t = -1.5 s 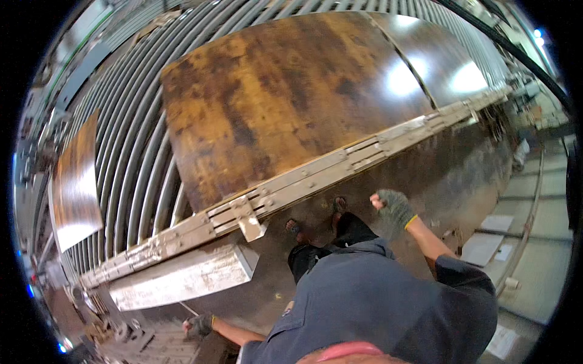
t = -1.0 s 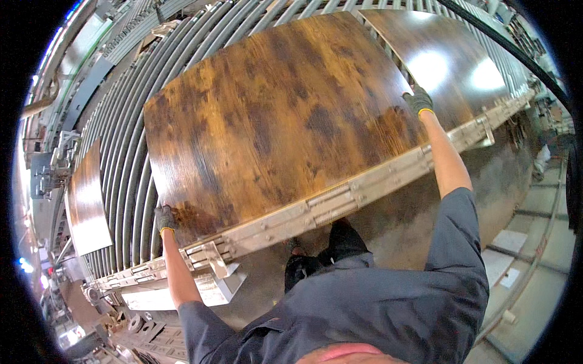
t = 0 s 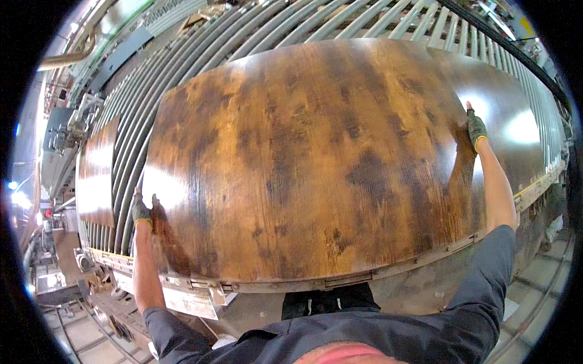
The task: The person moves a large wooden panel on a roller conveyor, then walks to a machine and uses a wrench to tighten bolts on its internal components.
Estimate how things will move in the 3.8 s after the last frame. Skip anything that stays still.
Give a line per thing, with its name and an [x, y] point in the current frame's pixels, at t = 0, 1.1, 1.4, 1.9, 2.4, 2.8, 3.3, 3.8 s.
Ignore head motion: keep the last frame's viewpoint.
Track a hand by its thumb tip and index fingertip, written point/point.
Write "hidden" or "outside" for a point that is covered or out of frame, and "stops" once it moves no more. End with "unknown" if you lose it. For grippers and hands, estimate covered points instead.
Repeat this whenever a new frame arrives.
large glossy brown wooden panel: [305, 159] [352, 326] [387, 350] [386, 357] [330, 335] [320, 248] [302, 188] [289, 152]
left hand: [137, 190]/[141, 194] [127, 281]/[128, 274] [158, 282]/[161, 273] [180, 288]/[184, 280] [156, 315]/[164, 307] [127, 273]/[137, 270] [139, 208]/[145, 219] [133, 155]/[131, 164]
right hand: [467, 103]/[467, 123] [504, 304]/[505, 273] [470, 321]/[472, 305] [460, 335]/[462, 318] [490, 278]/[484, 257] [514, 196]/[492, 192] [471, 129]/[462, 135] [454, 90]/[448, 92]

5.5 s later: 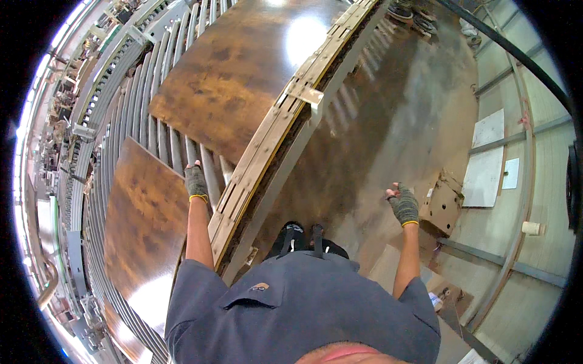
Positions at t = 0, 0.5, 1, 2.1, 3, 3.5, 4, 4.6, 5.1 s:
large glossy brown wooden panel: [246, 73] [258, 70] [259, 59] [298, 7] outside stops
left hand: [196, 161]/[195, 164] [212, 148]/[212, 154] [195, 155]/[198, 168] [266, 35]/[267, 40] [342, 87]/[331, 93] [374, 245]/[368, 252] [369, 292]/[371, 294] [285, 353]/[288, 351] [224, 360]/[226, 359]
right hand: [386, 192]/[392, 186] [384, 93]/[385, 89] [338, 21]/[338, 15] outside [367, 79]/[360, 80] [475, 83]/[489, 108] [399, 320]/[396, 339] [268, 335]/[261, 336] [277, 300]/[281, 296]

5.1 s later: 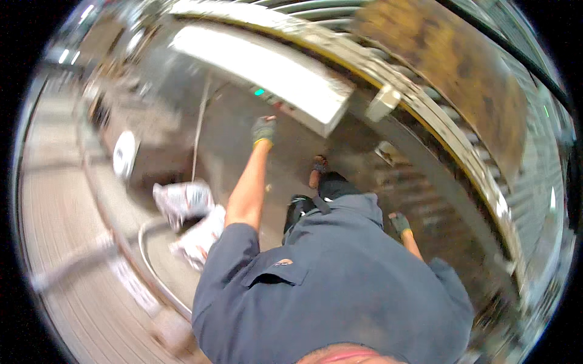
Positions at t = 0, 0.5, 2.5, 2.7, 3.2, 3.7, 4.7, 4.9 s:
large glossy brown wooden panel: hidden outside outside [278, 2] [302, 0] [336, 3] outside outside
left hand: [276, 120]/[271, 121] [262, 114]/[261, 113] [269, 137]/[271, 134] [260, 137]/[263, 138] [247, 150]/[248, 158] [246, 138]/[248, 144] [240, 142]/[242, 147] [240, 144]/[242, 149]
right hand: [388, 218]/[387, 220] [368, 195]/[369, 195] [340, 39]/[344, 38] [339, 43]/[357, 48] [365, 42]/[383, 59] [362, 36]/[376, 54] [341, 28]/[356, 44] [339, 28]/[355, 45]

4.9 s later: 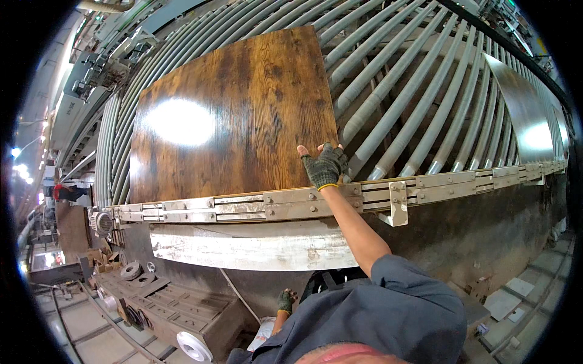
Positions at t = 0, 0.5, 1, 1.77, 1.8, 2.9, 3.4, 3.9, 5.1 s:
large glossy brown wooden panel: [235, 121] [253, 117] [253, 117] [253, 117] [253, 117] hidden hidden hidden hidden
left hand: [286, 286]/[290, 287] [295, 309]/[297, 309] [311, 329]/[316, 327] [226, 319]/[231, 320] [226, 321]/[231, 323] [125, 277]/[127, 277] [135, 276]/[137, 277] [103, 254]/[105, 253] [75, 226]/[76, 227]
right hand: [298, 150]/[323, 150] [284, 187]/[294, 169] [240, 305]/[238, 302] [198, 287]/[197, 285] [192, 285]/[191, 284] [111, 251]/[111, 249] [87, 238]/[87, 235] [87, 221]/[89, 218] [73, 199]/[73, 198]

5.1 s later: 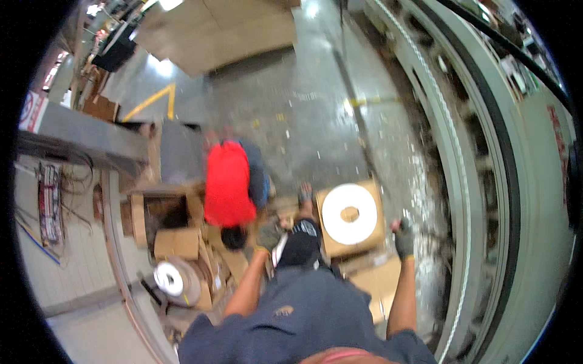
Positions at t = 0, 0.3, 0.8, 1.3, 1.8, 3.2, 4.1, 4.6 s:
left hand: [283, 222]/[281, 218] [287, 128]/[286, 127] [326, 64]/[324, 66] outside outside outside outside outside
right hand: [392, 224]/[394, 225] [386, 212]/[387, 216] [388, 123]/[390, 126] outside outside outside outside outside

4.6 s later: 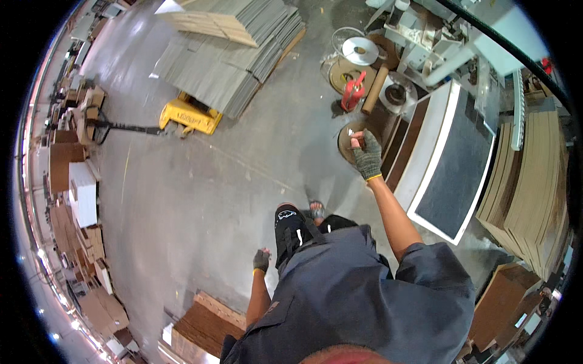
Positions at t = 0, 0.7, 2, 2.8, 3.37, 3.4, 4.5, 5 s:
left hand: [267, 249]/[267, 247] [253, 16]/[253, 14] outside unknown
right hand: [354, 139]/[356, 138] [343, 61]/[346, 60] outside outside stops

